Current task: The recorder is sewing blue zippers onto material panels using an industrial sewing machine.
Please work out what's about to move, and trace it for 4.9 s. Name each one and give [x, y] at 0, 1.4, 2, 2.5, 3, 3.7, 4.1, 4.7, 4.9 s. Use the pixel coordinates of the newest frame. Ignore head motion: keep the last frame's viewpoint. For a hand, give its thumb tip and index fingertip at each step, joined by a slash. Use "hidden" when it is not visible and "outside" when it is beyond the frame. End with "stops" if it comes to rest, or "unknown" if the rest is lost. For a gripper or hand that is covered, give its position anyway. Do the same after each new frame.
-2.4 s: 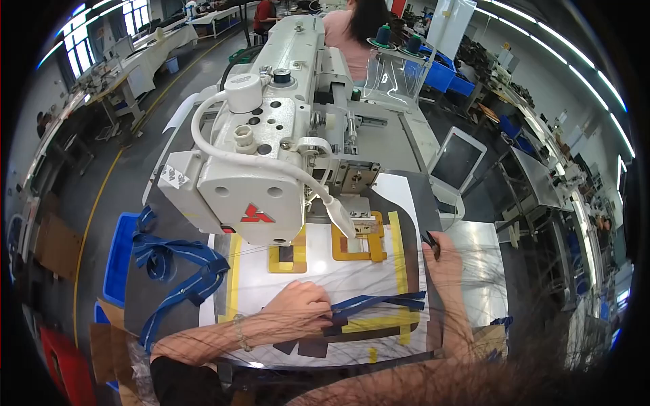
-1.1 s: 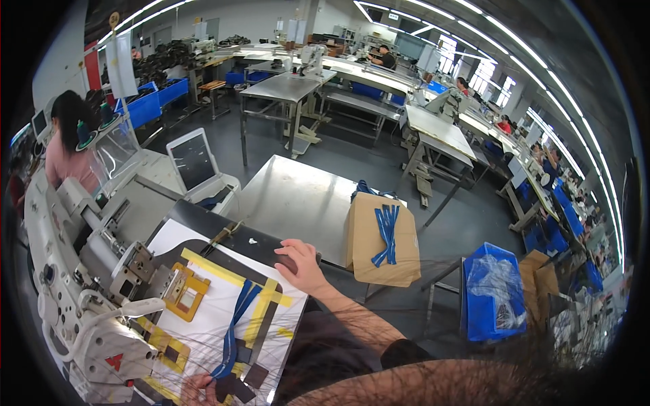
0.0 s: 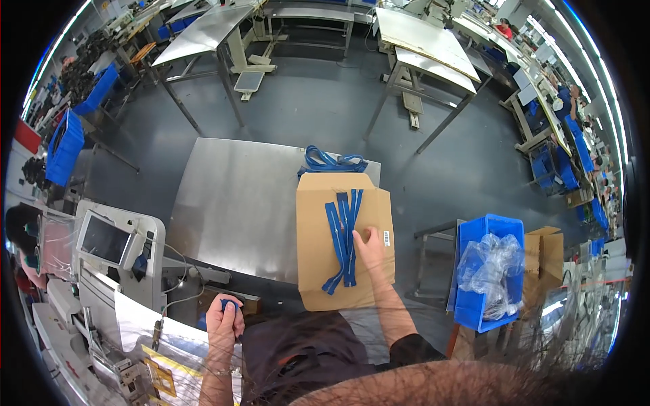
blue zipper: [229, 306] outside stops
blue zipper: [352, 239] outside outside outside outside outside [153, 405] [157, 395] [157, 394]
left hand: [229, 301]/[237, 305] outside outside outside outside outside stops
right hand: [357, 233]/[367, 230] outside [152, 377]/[145, 369] [155, 356]/[150, 353] [172, 358]/[156, 349] [189, 392]/[183, 400] [191, 396]/[186, 404] [197, 396]/[189, 393] [199, 397]/[190, 395]

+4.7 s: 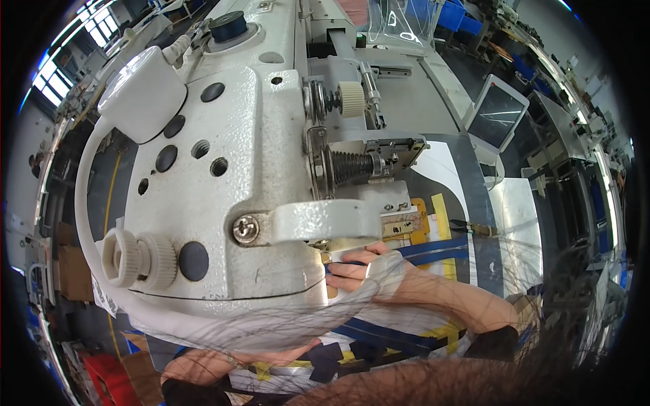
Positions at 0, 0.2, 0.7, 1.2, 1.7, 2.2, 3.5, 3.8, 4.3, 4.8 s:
blue zipper: [416, 254] [416, 254] [425, 251] [438, 255] [434, 254] [421, 254] [444, 251] [460, 262] [456, 258] [453, 253]
left hand: [310, 339]/[317, 332] [312, 339]/[316, 331] [315, 335]/[318, 326] [302, 343]/[316, 333] [328, 352]/[339, 314] [326, 353]/[331, 311] [331, 350]/[336, 311] [333, 351]/[339, 312] stops
right hand: [349, 290]/[339, 271] [348, 293]/[336, 275] [343, 269]/[331, 238] [328, 240]/[326, 215] [378, 291]/[356, 279] [371, 288]/[359, 284] [378, 284]/[356, 276] [381, 284]/[360, 273] [388, 290]/[372, 276] [386, 292]/[368, 277]

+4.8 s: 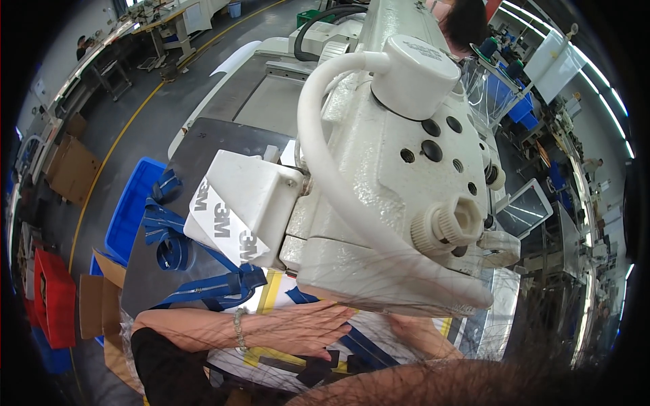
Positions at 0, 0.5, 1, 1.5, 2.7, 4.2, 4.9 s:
blue zipper: [457, 306] [456, 302] [432, 299] [433, 299] [451, 303] [457, 309] [432, 303]
left hand: [328, 360]/[353, 326] [324, 359]/[343, 324] [321, 358]/[340, 324] [317, 358]/[339, 323] [326, 359]/[345, 324] [304, 299]/[329, 292] [319, 304]/[333, 296]
right hand: [385, 320]/[377, 301] [383, 311]/[369, 296] [380, 310]/[368, 297] [385, 311]/[372, 298] [379, 313]/[367, 301] [374, 317]/[359, 305] [366, 313]/[360, 302]

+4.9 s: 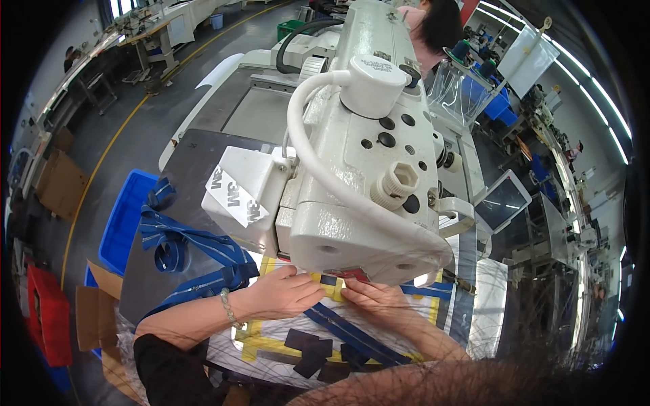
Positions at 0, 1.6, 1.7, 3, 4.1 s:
left hand: [309, 296]/[321, 288] [281, 296]/[284, 292] [281, 299]/[283, 294] [317, 304]/[324, 290] [313, 294]/[312, 285]

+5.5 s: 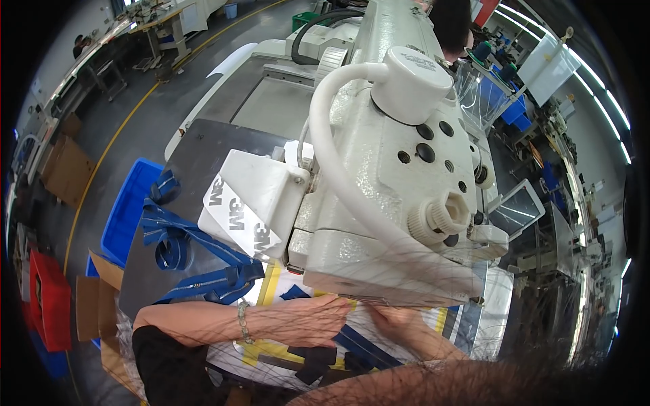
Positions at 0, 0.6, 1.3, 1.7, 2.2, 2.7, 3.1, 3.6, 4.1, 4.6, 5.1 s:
blue zipper: hidden hidden hidden [455, 309] [429, 295] [425, 296] [442, 299] [456, 307] [437, 302] [444, 302] [450, 304]
left hand: [332, 346]/[336, 318] [332, 347]/[339, 318] [333, 348]/[352, 318] [324, 343]/[335, 319] [323, 335]/[333, 310] [296, 317]/[310, 300] [297, 305]/[306, 289] [302, 294]/[323, 281] [306, 298]/[326, 284] stops
right hand: [372, 309]/[367, 298] [373, 312]/[367, 299] [375, 312]/[367, 300] [372, 313]/[364, 300] [366, 310]/[355, 298] [360, 310]/[352, 300] [364, 309]/[354, 299] [360, 311]/[357, 300] [364, 302]/[358, 292] [349, 304]/[341, 298] [369, 300]/[359, 287]

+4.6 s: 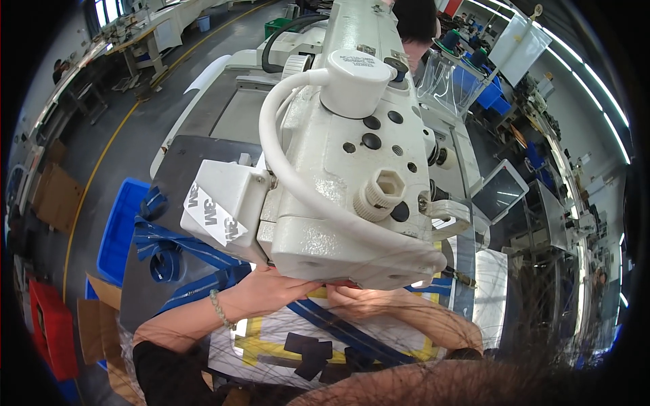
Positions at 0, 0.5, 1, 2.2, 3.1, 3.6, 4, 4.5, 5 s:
blue zipper: [432, 286] [438, 288] [435, 285] [423, 283] [418, 282] [414, 282] [413, 283] [424, 278] [427, 269]
left hand: [300, 296]/[318, 281] [298, 296]/[317, 283] [301, 297]/[316, 285] [294, 295]/[314, 276] [296, 293]/[315, 273] [297, 290]/[316, 270] [293, 289]/[313, 271] [286, 280]/[300, 261] unknown
right hand: [339, 299]/[330, 293] [358, 293]/[346, 281] [344, 305]/[334, 292] [342, 299]/[339, 286] [349, 295]/[345, 283] [347, 297]/[344, 283] [345, 298]/[342, 284] [340, 290]/[335, 278] [344, 284]/[341, 271]

